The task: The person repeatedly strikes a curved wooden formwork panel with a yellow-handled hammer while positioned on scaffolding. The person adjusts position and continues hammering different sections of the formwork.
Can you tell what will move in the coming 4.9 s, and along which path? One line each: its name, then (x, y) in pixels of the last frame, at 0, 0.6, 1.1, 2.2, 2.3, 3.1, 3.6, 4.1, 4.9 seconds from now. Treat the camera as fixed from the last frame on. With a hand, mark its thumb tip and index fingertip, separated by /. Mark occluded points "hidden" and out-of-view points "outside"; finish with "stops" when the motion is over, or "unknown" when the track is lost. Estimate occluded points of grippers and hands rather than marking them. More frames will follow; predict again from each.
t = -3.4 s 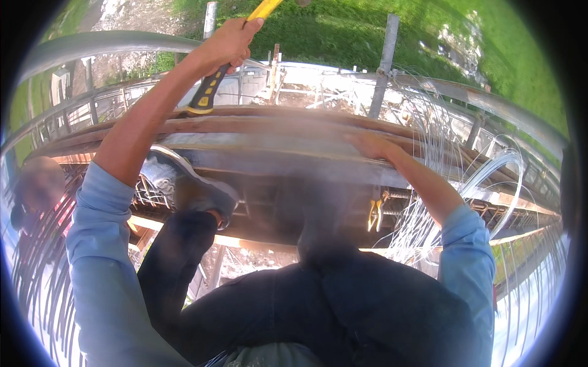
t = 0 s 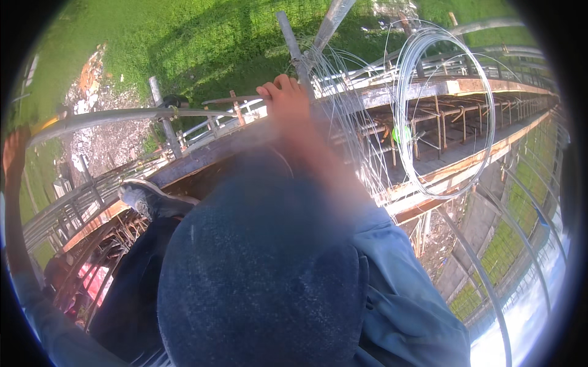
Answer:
yellow-handled claw hammer: (29, 134) (33, 133) (30, 142) (33, 150) (33, 149) (29, 143) (30, 133) (32, 128) (178, 92)
thin hooked metal bar: hidden (281, 93) hidden hidden hidden (299, 101) (297, 91) (300, 88) (257, 64)
left hand: (21, 139)/(23, 118) (28, 140)/(27, 129) (27, 145)/(26, 137) (24, 151)/(25, 147) (25, 151)/(25, 147) (33, 145)/(24, 139) (44, 132)/(28, 134) (46, 130)/(29, 130) (186, 89)/(189, 91)
right hand: (261, 93)/(267, 92) (283, 101)/(292, 106) (282, 100)/(290, 108) (292, 109)/(299, 119) (292, 109)/(299, 119) (291, 100)/(298, 111) (291, 96)/(307, 112) (290, 94)/(309, 111) (263, 68)/(274, 73)

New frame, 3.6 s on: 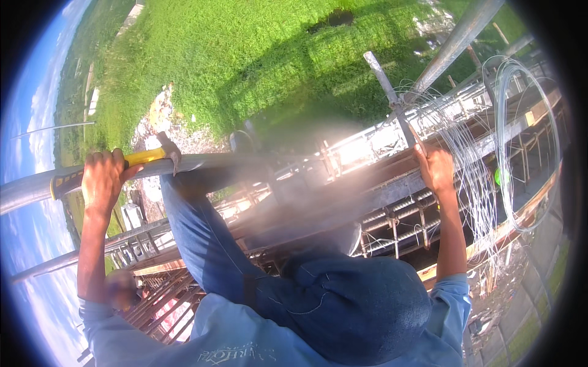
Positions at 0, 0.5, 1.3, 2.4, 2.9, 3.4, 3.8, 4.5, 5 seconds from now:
yellow-handled claw hammer: (115, 165) (119, 160) (304, 141) (336, 175) (306, 148) (294, 134) (351, 160) (335, 146) (357, 156)
thin hooked metal bar: (419, 142) (422, 139) (386, 117) (394, 161) (393, 153) (390, 134) hidden hidden hidden
left hand: (137, 168)/(112, 166) (140, 166)/(115, 161) (318, 139)/(313, 140) (350, 168)/(347, 174) (320, 140)/(315, 147) (309, 122)/(308, 130) (360, 152)/(358, 155) (339, 134)/(341, 142) (363, 161)/(361, 165)
right hand: (416, 148)/(427, 162) (417, 146)/(430, 162) (398, 122)/(404, 127) (401, 154)/(422, 164) (394, 148)/(416, 150) (399, 134)/(410, 144) (397, 129)/(408, 142) (411, 158)/(429, 157) (425, 159)/(449, 159)

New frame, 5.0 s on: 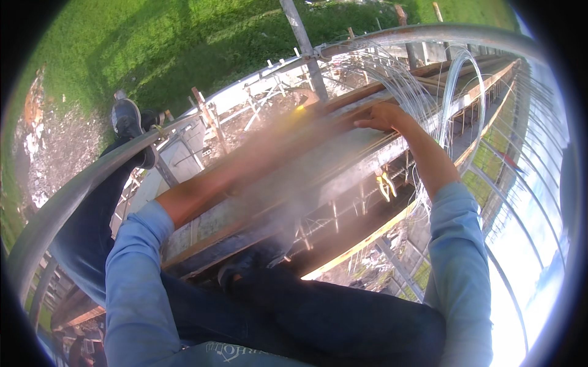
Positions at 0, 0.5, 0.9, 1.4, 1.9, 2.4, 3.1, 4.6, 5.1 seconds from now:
yellow-handled claw hammer: (280, 127) (265, 132) (262, 128) (279, 100) (304, 92) (372, 98) (364, 119) (347, 123) (358, 105)
thin hooked metal bar: hidden hidden (323, 88) (321, 77) (319, 62) (290, 29) hidden hidden hidden
left hand: (290, 133)/(284, 136) (278, 120)/(272, 126) (277, 114)/(272, 119) (318, 128)/(305, 102) (321, 95)/(313, 120) (308, 43)/(319, 49) (278, 162)/(275, 166) (278, 158)/(276, 159) (277, 159)/(276, 161)
right hand: (354, 123)/(376, 123) (338, 126)/(352, 120) (331, 96)/(344, 111) (308, 93)/(300, 107) (327, 90)/(303, 99) (362, 56)/(352, 69) (359, 128)/(361, 121) (348, 126)/(354, 135) (362, 118)/(363, 112)

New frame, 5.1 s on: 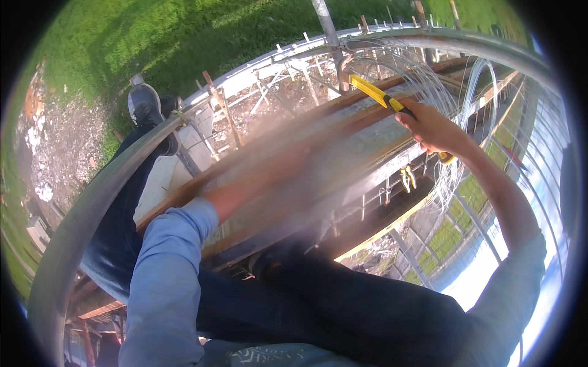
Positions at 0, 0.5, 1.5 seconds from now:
yellow-handled claw hammer: (395, 106) (391, 124) (420, 63)
right hand: (399, 118)/(398, 112) (402, 138)/(393, 120) (427, 101)/(422, 77)

